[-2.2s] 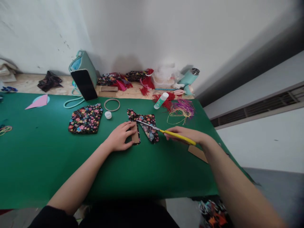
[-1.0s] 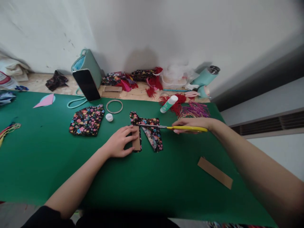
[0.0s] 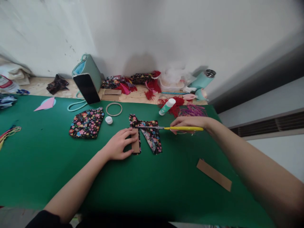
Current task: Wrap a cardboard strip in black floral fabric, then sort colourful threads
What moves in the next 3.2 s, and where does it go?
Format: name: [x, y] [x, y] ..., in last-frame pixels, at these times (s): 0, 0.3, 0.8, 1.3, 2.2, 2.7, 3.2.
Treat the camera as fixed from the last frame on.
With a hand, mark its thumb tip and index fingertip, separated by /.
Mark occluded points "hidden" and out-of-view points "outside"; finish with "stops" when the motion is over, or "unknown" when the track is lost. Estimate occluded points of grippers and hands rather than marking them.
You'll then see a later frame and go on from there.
right hand: [173, 129]/[176, 135] [172, 133]/[177, 136] [170, 131]/[173, 136] [172, 130]/[173, 131] [171, 129]/[172, 132] [171, 130]/[171, 132] [169, 128]/[170, 133]

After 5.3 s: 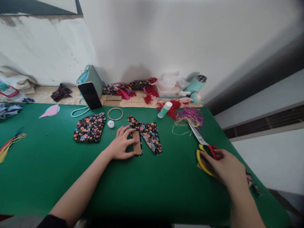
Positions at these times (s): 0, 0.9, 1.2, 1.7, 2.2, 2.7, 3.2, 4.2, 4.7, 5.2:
short brown cardboard strip: [137, 143] [137, 143] [137, 144] [135, 136] stops
small black floral fabric rectangle: [141, 146] [141, 146] [141, 146] [131, 134] stops
irregular black floral fabric offcut: [149, 134] [146, 128] [151, 128] [139, 149] [137, 147] [139, 144] [137, 147] [137, 152] [131, 149] [133, 151]
left hand: [135, 153]/[138, 142] [135, 154]/[139, 141] [134, 149]/[138, 135] [134, 150]/[138, 145] [135, 150]/[135, 153] [130, 147]/[132, 150] [128, 143]/[129, 148] [131, 148]/[136, 147] [138, 152]/[136, 146] [134, 144]/[135, 143]

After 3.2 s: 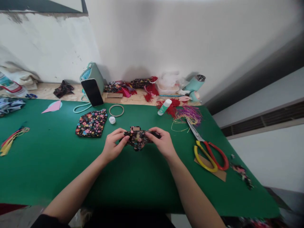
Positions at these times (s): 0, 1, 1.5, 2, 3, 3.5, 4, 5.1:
short brown cardboard strip: [136, 129] [136, 129] [136, 129] [136, 129] [136, 129] [136, 129] [136, 129] [137, 137]
small black floral fabric rectangle: [132, 129] [132, 129] [132, 129] [132, 129] [132, 129] [132, 129] [132, 129] [141, 140]
irregular black floral fabric offcut: [138, 140] [137, 145] [132, 142] [134, 144] [136, 136] [138, 148] [109, 124] hidden
left hand: [129, 136]/[130, 141] [132, 142]/[136, 141] [138, 146]/[137, 140] [135, 138]/[135, 137] [133, 141]/[135, 135] [137, 147]/[133, 141] [110, 123]/[112, 119] [134, 146]/[137, 138]
right hand: [145, 133]/[147, 134] [136, 140]/[138, 138] [145, 140]/[141, 129] [141, 138]/[148, 127] [141, 141]/[138, 136] [139, 142]/[140, 140] [144, 134]/[142, 135] [144, 136]/[141, 129]

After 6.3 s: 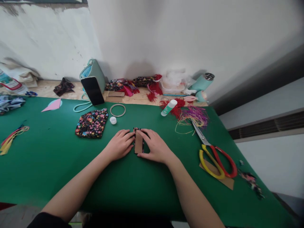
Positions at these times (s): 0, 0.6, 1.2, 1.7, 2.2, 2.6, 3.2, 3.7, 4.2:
short brown cardboard strip: [139, 142] [142, 144] [154, 139] [148, 138] [147, 131] stops
small black floral fabric rectangle: [135, 136] [136, 142] [137, 140] [132, 136] [132, 133] [133, 134] [129, 140] [133, 141] [133, 140]
left hand: [132, 145]/[137, 139] [132, 144]/[136, 139] [131, 144]/[134, 138] [127, 138]/[129, 132] [123, 138]/[130, 130] [126, 139]/[129, 135] [126, 144]/[131, 135] [133, 147]/[133, 131] [127, 160]/[132, 151]
right hand: [139, 154]/[136, 131] [144, 157]/[139, 133] [155, 149]/[151, 129] [149, 149]/[146, 133] [137, 156]/[131, 143] [140, 147]/[138, 137] [137, 150]/[134, 136] [136, 155]/[134, 137] [137, 152]/[134, 133]

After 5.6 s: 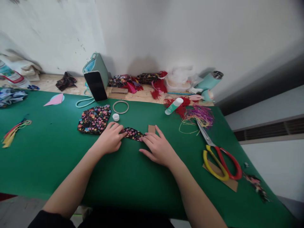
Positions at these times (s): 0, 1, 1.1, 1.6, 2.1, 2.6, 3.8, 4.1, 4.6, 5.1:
short brown cardboard strip: [152, 129] [152, 129] [152, 129] [152, 137] [147, 138] [144, 138] [143, 132] [143, 132] [143, 132] hidden
small black floral fabric rectangle: [133, 134] [135, 136] [135, 136] [134, 137] [135, 137] [135, 141] [141, 152] [141, 150] [141, 146] [142, 142]
left hand: [119, 139]/[126, 134] [127, 140]/[135, 129] [129, 141]/[136, 129] [130, 134]/[131, 122] [131, 136]/[134, 127] [131, 135]/[134, 136] [138, 148]/[140, 145] [137, 145]/[141, 142] [135, 142]/[142, 134] [138, 146]/[142, 131]
right hand: [140, 149]/[140, 139] [139, 160]/[134, 148] [138, 161]/[134, 149] [151, 146]/[149, 128] [146, 147]/[144, 130] [144, 148]/[142, 128] [143, 148]/[144, 148] [144, 142]/[145, 143] [146, 136]/[145, 137] [147, 133]/[146, 134]

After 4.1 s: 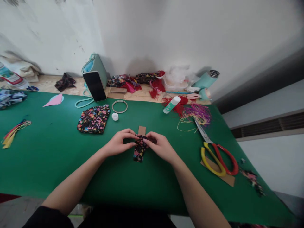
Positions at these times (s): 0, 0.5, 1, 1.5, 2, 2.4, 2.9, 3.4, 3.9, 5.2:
small black floral fabric rectangle: [140, 148] [141, 144] [141, 141] [142, 139] stops
left hand: [136, 143]/[140, 140] [135, 141]/[141, 132] [138, 144]/[141, 130] [139, 142]/[141, 129] [140, 140]/[141, 128] [140, 141]/[140, 127] [140, 146]/[144, 133] [139, 147]/[144, 135] [139, 146]/[143, 136] [138, 155]/[142, 143]
right hand: [143, 140]/[144, 141] [145, 134]/[144, 135] [146, 131]/[145, 132] [146, 130]/[146, 131] [146, 129]/[146, 130] [146, 129]/[146, 127] [145, 134]/[141, 128] [143, 140]/[142, 128] [141, 143]/[143, 126] unknown

